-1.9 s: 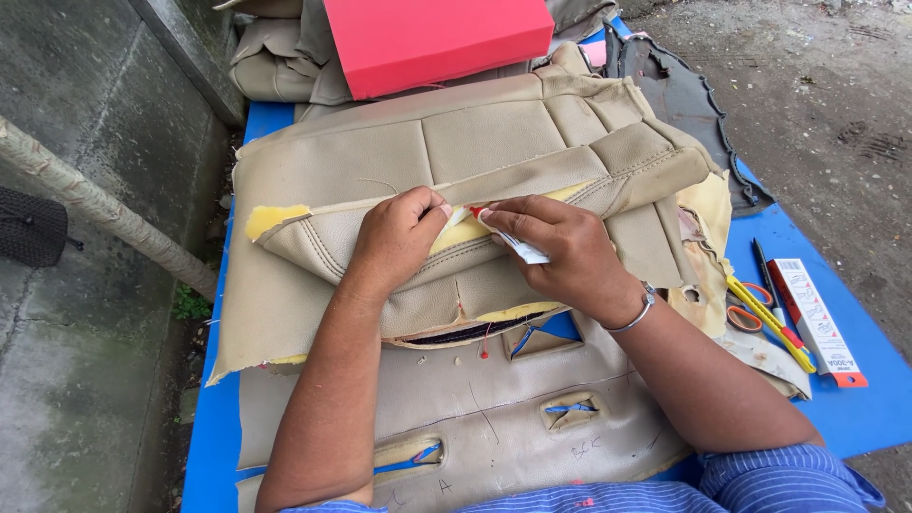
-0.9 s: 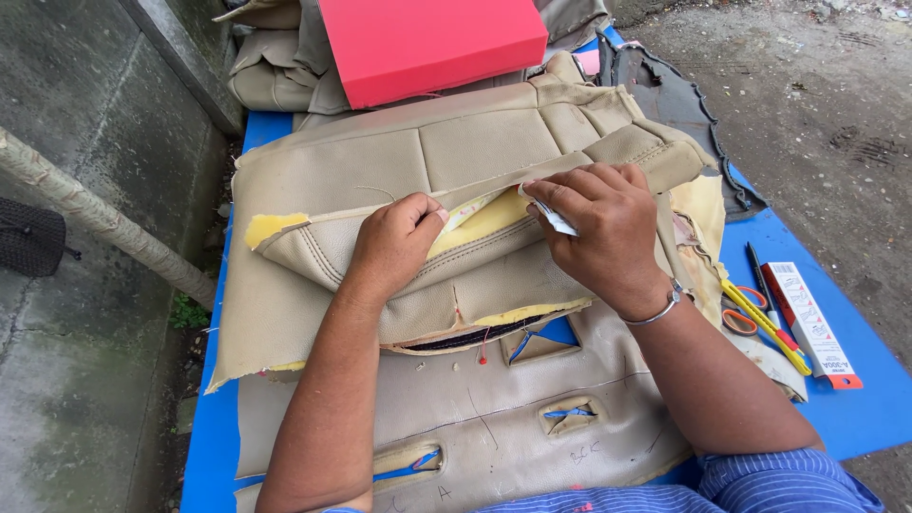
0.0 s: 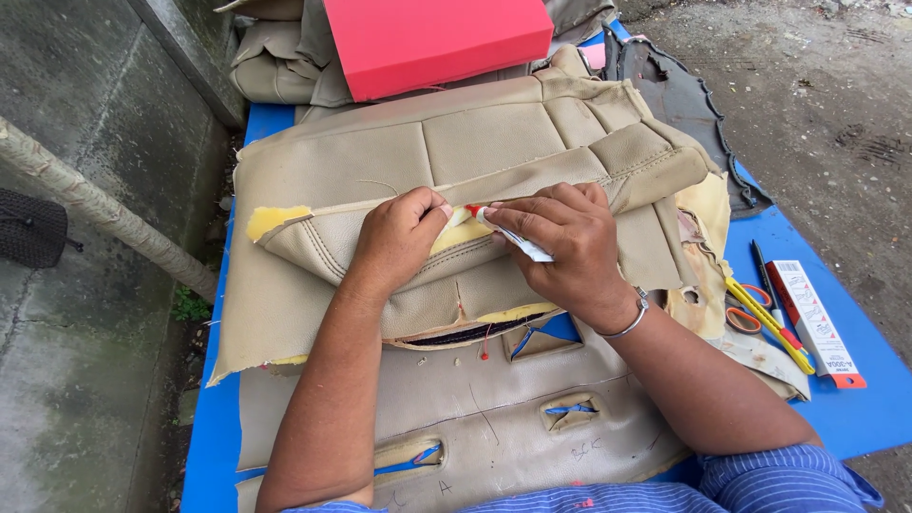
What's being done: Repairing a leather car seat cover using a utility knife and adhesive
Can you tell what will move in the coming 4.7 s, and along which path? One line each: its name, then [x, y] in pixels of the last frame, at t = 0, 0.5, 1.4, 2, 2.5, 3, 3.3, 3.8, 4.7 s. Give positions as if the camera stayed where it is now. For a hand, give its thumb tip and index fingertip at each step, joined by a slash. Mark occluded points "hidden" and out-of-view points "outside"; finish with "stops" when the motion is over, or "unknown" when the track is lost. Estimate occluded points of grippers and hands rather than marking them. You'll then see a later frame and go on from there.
narrow beige leather seat side panel: [477, 228] [477, 227] [477, 218] [476, 214] [474, 216] [471, 214] [470, 215] [480, 221] [488, 212]
glue tube with red nozzle: [516, 235] [522, 235] [530, 220] [542, 210] [533, 216] [516, 231] [516, 233] [561, 208] [642, 343]
right hand: [491, 227]/[487, 219] [499, 220]/[495, 212] [504, 211]/[502, 202] [515, 200]/[518, 191] [511, 202]/[511, 195] [500, 229]/[496, 215] [493, 232]/[493, 221] [544, 209]/[545, 198] [658, 359]/[627, 333]

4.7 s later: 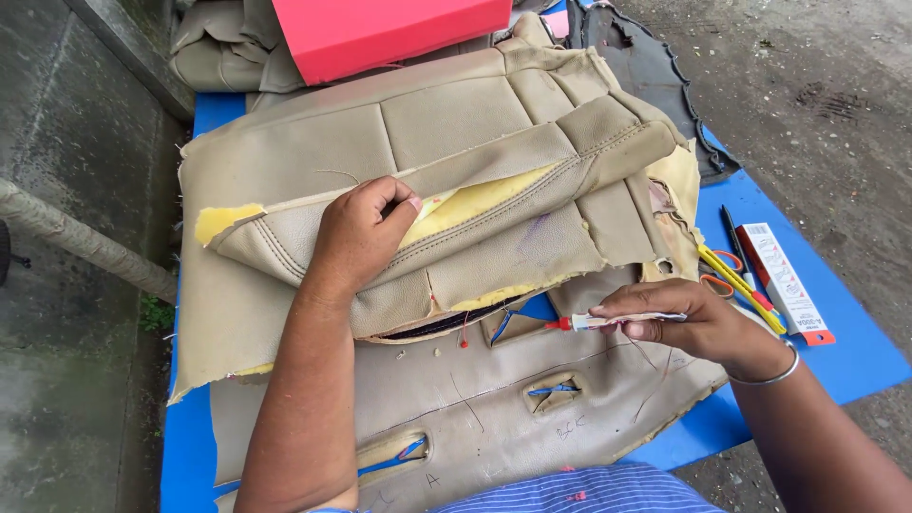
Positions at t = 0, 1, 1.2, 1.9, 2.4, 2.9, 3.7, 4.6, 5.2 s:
narrow beige leather seat side panel: [449, 197] [454, 191] [455, 192] [461, 195] [469, 188] [462, 181] [458, 191] [472, 183] [469, 185]
left hand: [414, 203]/[409, 213] [438, 221]/[432, 224] [442, 227]/[434, 235] [460, 243]/[455, 233] [481, 240]/[475, 202] [479, 242]/[470, 195] [438, 243]/[411, 197] [446, 241]/[422, 194] [450, 252]/[414, 195]
right hand: [628, 335]/[597, 311] [510, 195]/[501, 199] [500, 219]/[502, 215] [483, 250]/[484, 225] [513, 229]/[506, 207] [500, 251]/[480, 208] [448, 279]/[434, 229] [449, 282]/[442, 224] [498, 231]/[503, 177]

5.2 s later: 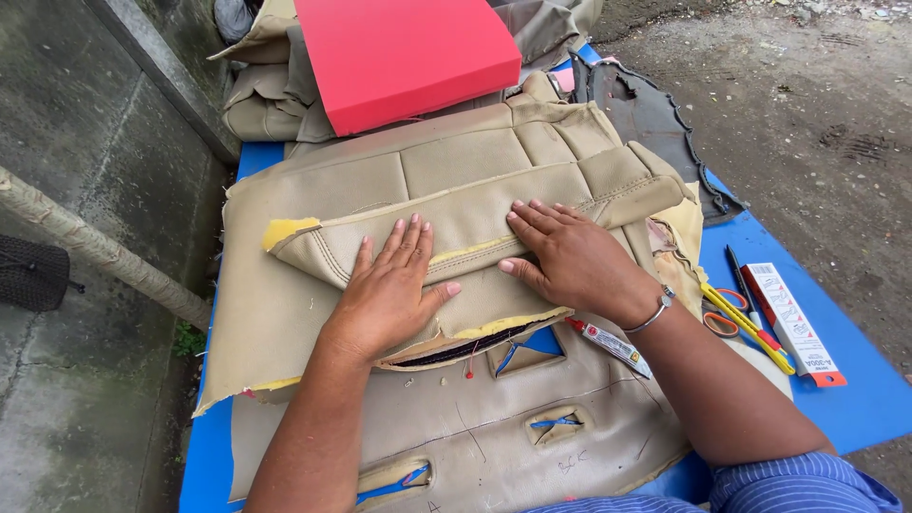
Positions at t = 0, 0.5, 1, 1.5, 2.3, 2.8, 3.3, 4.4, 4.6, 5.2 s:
narrow beige leather seat side panel: [475, 222] [473, 214] [471, 213] [473, 211] [472, 216] [473, 211] [477, 204] [472, 204] [473, 205] [473, 190]
left hand: [456, 283]/[426, 231] [457, 281]/[429, 226] [458, 278]/[430, 224] [458, 276]/[428, 225] [458, 276]/[429, 224] [457, 276]/[430, 223] [468, 263]/[436, 213] [426, 268]/[435, 239] [429, 269]/[434, 239] [445, 229]/[441, 208]
right hand: [500, 264]/[507, 215] [502, 262]/[506, 213] [493, 273]/[491, 209] [490, 272]/[489, 218] [527, 242]/[531, 204] [520, 237]/[520, 205] [476, 284]/[473, 229] [489, 236]/[499, 195] [506, 226]/[508, 196] [481, 201]/[468, 185]

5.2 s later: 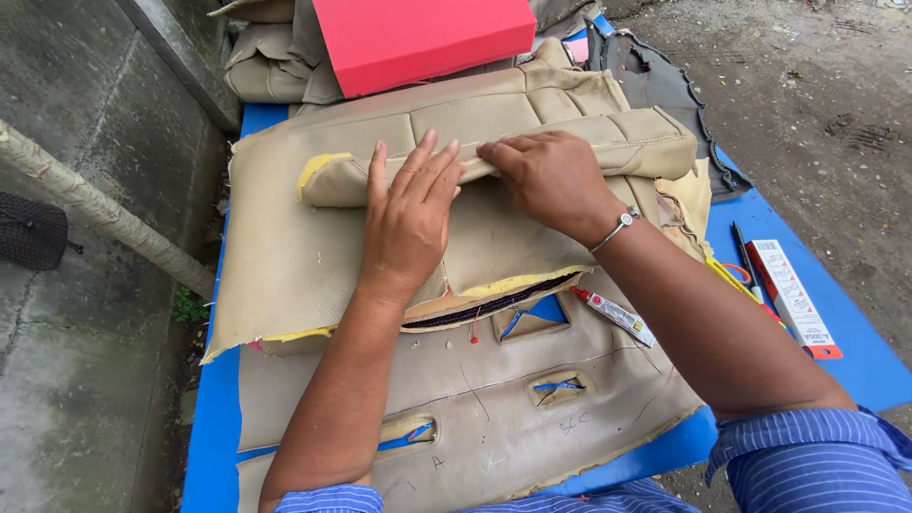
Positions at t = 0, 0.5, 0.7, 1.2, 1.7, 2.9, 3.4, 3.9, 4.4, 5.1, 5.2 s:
narrow beige leather seat side panel: [492, 154] [494, 64] [514, 79] [489, 135] [467, 185] [477, 174] stops
left hand: [463, 191]/[460, 170] [463, 199]/[381, 117] [438, 204]/[401, 124] [405, 184]/[370, 131] [452, 225]/[452, 191] [473, 235]/[459, 193] [477, 238]/[463, 196] [476, 236]/[465, 195] [476, 237]/[460, 194] stops
right hand: [498, 166]/[486, 150] outside [595, 19]/[589, 12] unknown

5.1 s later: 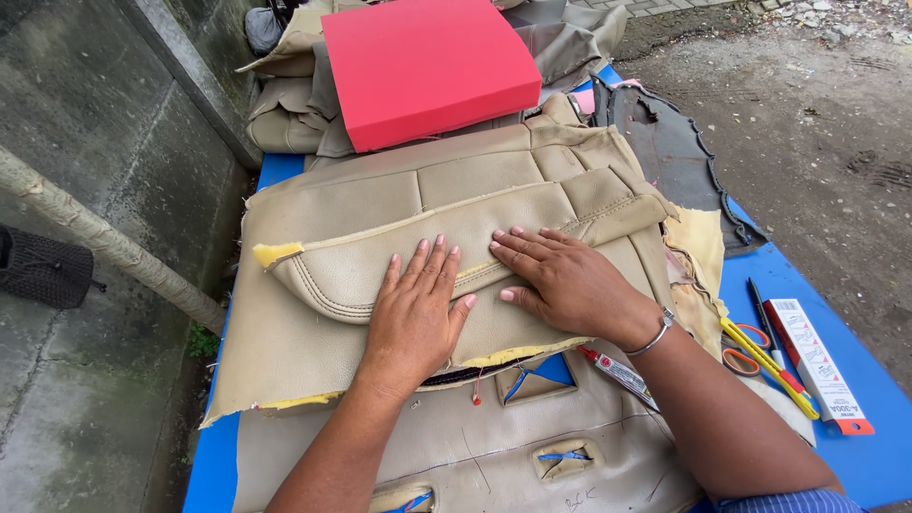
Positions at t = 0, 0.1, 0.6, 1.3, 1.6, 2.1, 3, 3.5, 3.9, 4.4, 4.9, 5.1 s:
narrow beige leather seat side panel: [470, 235] [468, 235] [494, 252] [453, 333] [517, 317] [472, 245] [459, 257] [472, 250] [469, 261] stops
left hand: [472, 297]/[455, 250] [471, 300]/[452, 250] [492, 318]/[470, 256] [391, 282]/[382, 214] [447, 325]/[477, 272] [344, 298]/[353, 245] [414, 326]/[415, 264] [373, 247]/[390, 235] [478, 325]/[469, 295] [472, 341]/[469, 311] [460, 291]/[450, 247] [462, 291]/[440, 243]
right hand: [500, 287]/[490, 246] [510, 282]/[492, 246] [520, 260]/[506, 244] [597, 196]/[514, 258] [582, 199]/[567, 188] [586, 179]/[579, 164] [557, 258]/[526, 214] [568, 213]/[556, 197] [526, 267]/[496, 235] [528, 283]/[474, 261] [509, 299]/[492, 249] [527, 277]/[519, 226]

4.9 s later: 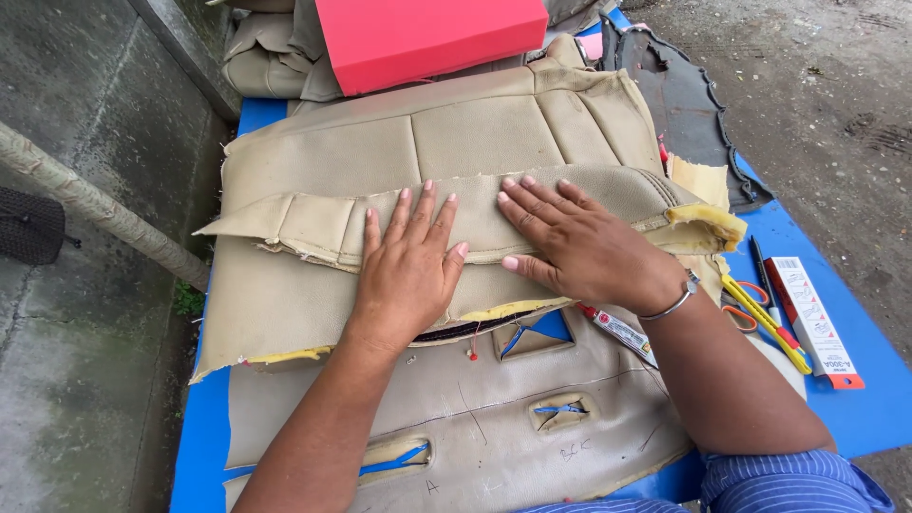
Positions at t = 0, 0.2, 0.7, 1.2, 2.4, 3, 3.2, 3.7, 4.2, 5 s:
narrow beige leather seat side panel: [475, 221] [476, 217] [476, 218] [483, 229] [465, 204] [419, 174] [490, 62] [473, 207] [469, 205] [484, 190]
left hand: [464, 249]/[453, 202] [465, 249]/[442, 198] [398, 229]/[398, 180] [390, 244]/[387, 187] [438, 269]/[441, 244] [462, 271]/[439, 209] [494, 185]/[421, 56] [441, 194]/[445, 173] [436, 230]/[430, 234] [432, 283]/[408, 222]
right hand: [515, 258]/[497, 206] [534, 236]/[526, 181] [562, 200]/[549, 158] [575, 208]/[571, 172] [500, 268]/[484, 245] [529, 205]/[526, 195] [568, 107]/[564, 78] [519, 275]/[504, 252] [521, 206]/[524, 189] [557, 178]/[550, 161]

